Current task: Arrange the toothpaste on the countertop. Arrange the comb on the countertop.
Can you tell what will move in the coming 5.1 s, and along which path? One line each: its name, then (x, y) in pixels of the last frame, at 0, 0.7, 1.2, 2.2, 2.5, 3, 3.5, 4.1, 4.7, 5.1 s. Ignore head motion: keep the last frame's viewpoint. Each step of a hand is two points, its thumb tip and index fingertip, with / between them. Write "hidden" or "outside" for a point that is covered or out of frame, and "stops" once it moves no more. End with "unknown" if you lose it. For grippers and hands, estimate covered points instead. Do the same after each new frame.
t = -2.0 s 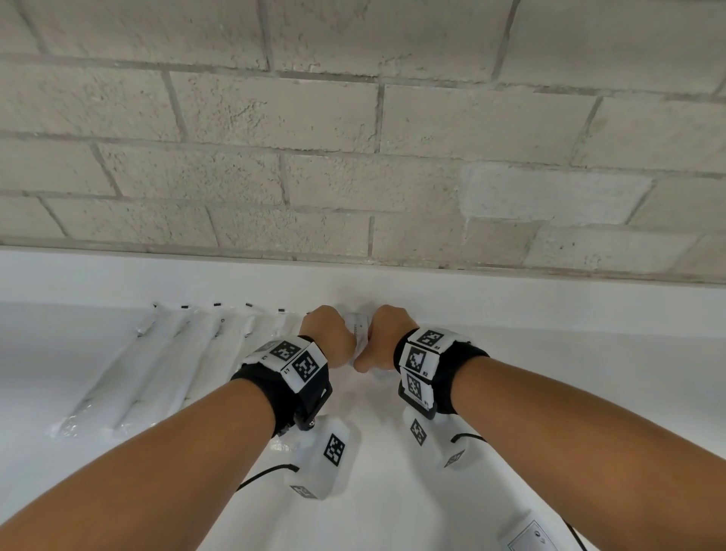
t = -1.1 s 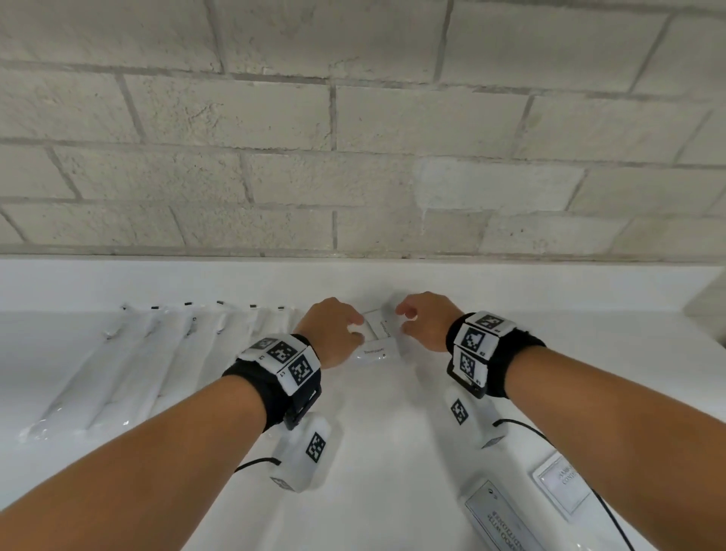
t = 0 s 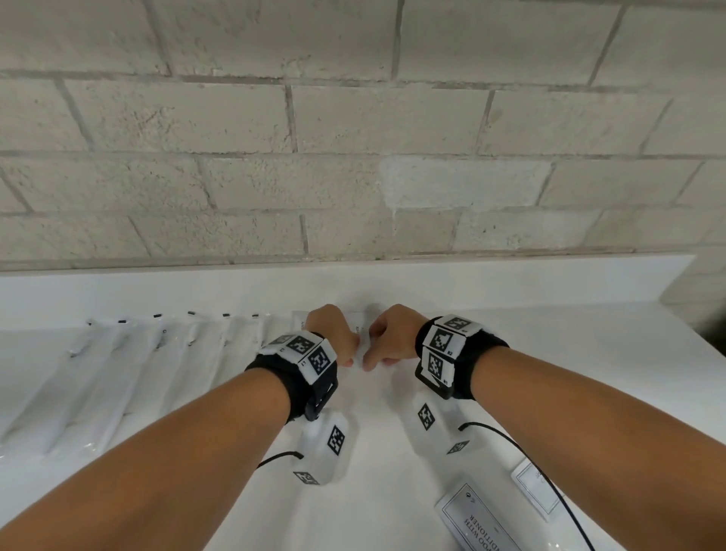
stack of small white toothpaste sachets: (362, 335) (354, 331) (346, 330) (348, 324) (348, 330) stops
bunch of white shampoo sachets: hidden hidden hidden hidden hidden outside outside outside outside (550, 495)
bunch of white printed sachets: hidden hidden hidden hidden hidden (478, 536) outside outside outside (700, 498)
left hand: (354, 335)/(348, 342) (338, 320)/(341, 329) (332, 326)/(337, 338) (336, 327)/(329, 334) (336, 324)/(329, 333) outside/(276, 514) outside outside outside (552, 503)/(559, 494)
right hand: (365, 369)/(375, 359) (360, 355)/(368, 341) (349, 354)/(355, 339) (353, 350)/(358, 335) (354, 356)/(355, 341) (473, 511)/(468, 474) outside outside outside (719, 503)/outside

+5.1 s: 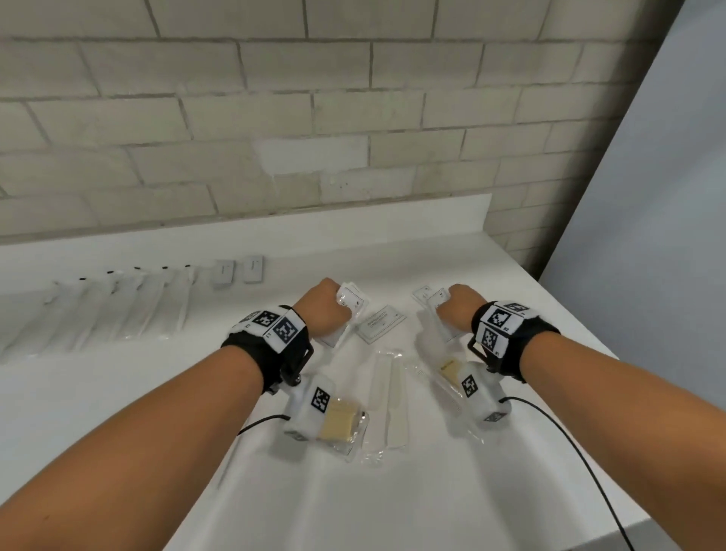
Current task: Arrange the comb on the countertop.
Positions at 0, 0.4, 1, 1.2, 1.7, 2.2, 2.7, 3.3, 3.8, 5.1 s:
bunch of white shampoo sachets: (347, 309) (385, 312) (373, 315) (372, 315) (364, 317) (371, 307) (389, 307) (251, 344) (238, 388) (266, 392)
bunch of white printed sachets: (436, 307) (442, 290) (433, 302) (427, 297) (408, 306) (400, 292) (424, 290) (350, 332) (323, 390) (324, 404)
left hand: (343, 308)/(348, 305) (383, 302)/(380, 302) (384, 322)/(369, 315) (375, 315)/(365, 313) (364, 315)/(358, 312) (390, 300)/(387, 303) (399, 285)/(406, 291) (261, 350)/(276, 339) (243, 387)/(261, 367) (274, 392)/(284, 372)
right hand: (445, 308)/(447, 316) (450, 281)/(457, 282) (424, 314)/(436, 305) (416, 304)/(425, 294) (396, 292)/(409, 291) (381, 283)/(383, 284) (408, 278)/(415, 280) (329, 314)/(341, 323) (326, 439)/(330, 386) (322, 435)/(325, 398)

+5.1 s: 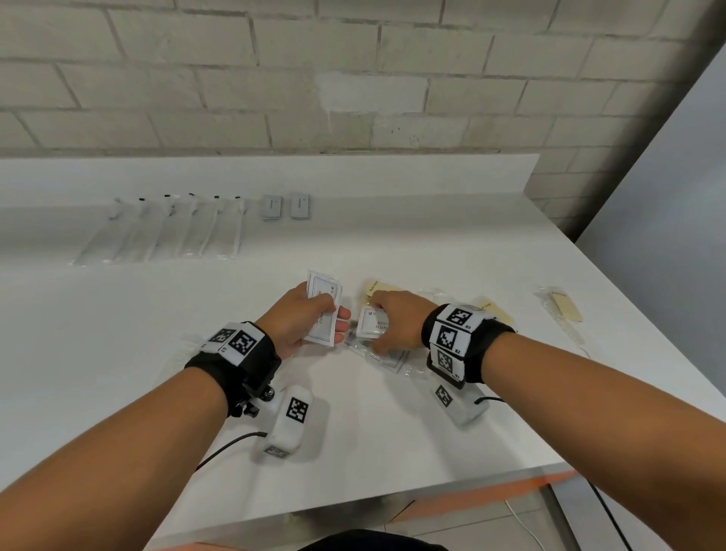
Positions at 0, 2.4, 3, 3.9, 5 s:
bunch of white shampoo sachets: (323, 308) (346, 207) (346, 209) (336, 203) (334, 203)
bunch of white printed sachets: (373, 324) (380, 205) (380, 194) (380, 194) (381, 206)
left hand: (332, 307)/(340, 293) (349, 204)/(348, 209) (342, 202)/(335, 215) (327, 202)/(325, 210) (334, 184)/(334, 183)
right hand: (371, 349)/(374, 320) (390, 196)/(402, 192) (350, 224)/(357, 207) (335, 222)/(340, 215) (363, 192)/(368, 181)

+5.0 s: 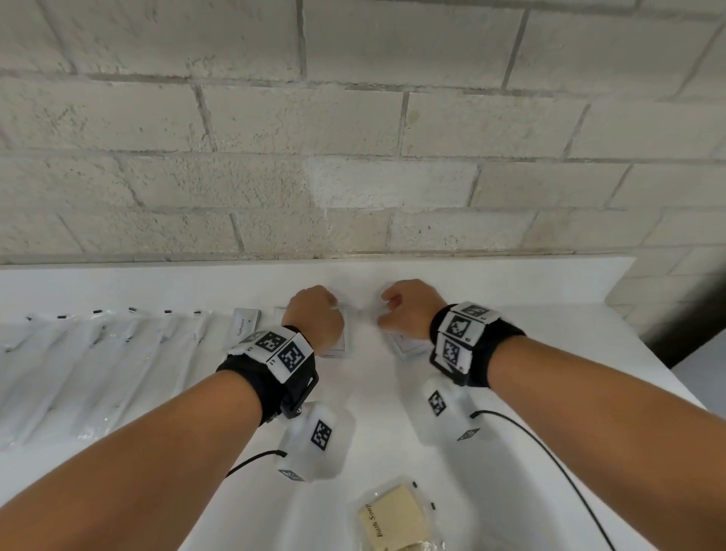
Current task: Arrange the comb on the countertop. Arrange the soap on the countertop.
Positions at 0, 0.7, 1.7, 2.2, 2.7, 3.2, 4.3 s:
bunch of white printed sachets: (400, 339) (392, 328) (386, 325) (380, 325) stops
bunch of wrapped yellow soaps: (395, 517) (395, 517) (395, 517) (387, 518) (347, 523) outside outside
left hand: (331, 308)/(333, 301) (385, 326)/(379, 339) (377, 326)/(371, 333) (411, 497)/(382, 434) (351, 536)/(335, 531) outside/(298, 535) outside
right hand: (374, 322)/(383, 297) (403, 358)/(403, 336) (388, 353)/(390, 336) outside/(414, 511) outside outside/(397, 511) outside

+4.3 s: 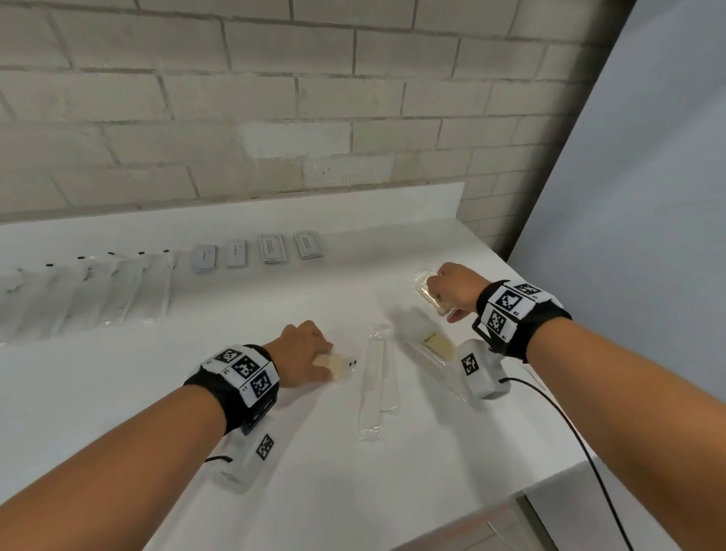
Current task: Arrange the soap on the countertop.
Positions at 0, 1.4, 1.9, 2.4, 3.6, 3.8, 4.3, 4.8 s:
bunch of wrapped yellow soaps: (334, 365) (433, 349) (422, 336) (349, 295) (362, 253) (364, 254) (366, 257) (357, 250)
bunch of wrapped yellow soaps: (431, 292) (496, 302) (466, 287) (414, 284) (379, 232) (384, 237) (386, 233) hidden
left hand: (337, 375)/(330, 356) (446, 354)/(454, 329) (440, 344)/(429, 324) (362, 291)/(355, 277) (353, 244)/(362, 229) (354, 236)/(369, 234) (356, 236)/(380, 228) (354, 237)/(347, 245)
right hand: (434, 287)/(434, 289) (493, 330)/(506, 305) (463, 312)/(471, 292) (414, 270)/(417, 269) (384, 234)/(379, 224) (383, 236)/(386, 235) (383, 220)/(383, 211) (375, 252)/(377, 247)

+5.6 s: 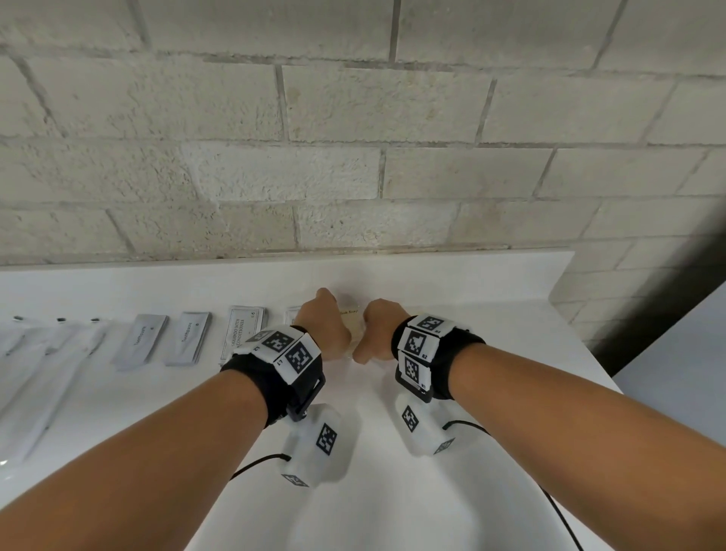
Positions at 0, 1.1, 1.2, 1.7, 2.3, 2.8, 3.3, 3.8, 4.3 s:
bunch of wrapped yellow soaps: (353, 327) (349, 331) (348, 329) (349, 329) (349, 327) (348, 328) (345, 320) (342, 312) (342, 312)
bunch of wrapped yellow soaps: hidden hidden hidden hidden hidden hidden (429, 332) (416, 330) (406, 331)
left hand: (339, 331)/(330, 304) (331, 325)/(325, 304) (330, 324)/(326, 301) (322, 317)/(315, 297) (326, 325)/(319, 306) (328, 324)/(320, 302) (406, 317)/(396, 322) (405, 324)/(389, 313) (391, 332)/(383, 314)
right hand: (361, 357)/(370, 340) (356, 330)/(358, 328) (365, 326)/(368, 326) (367, 319)/(369, 308) (357, 361)/(366, 332) (352, 355)/(365, 341) (445, 362)/(453, 310) (428, 353)/(429, 336) (406, 339)/(419, 341)

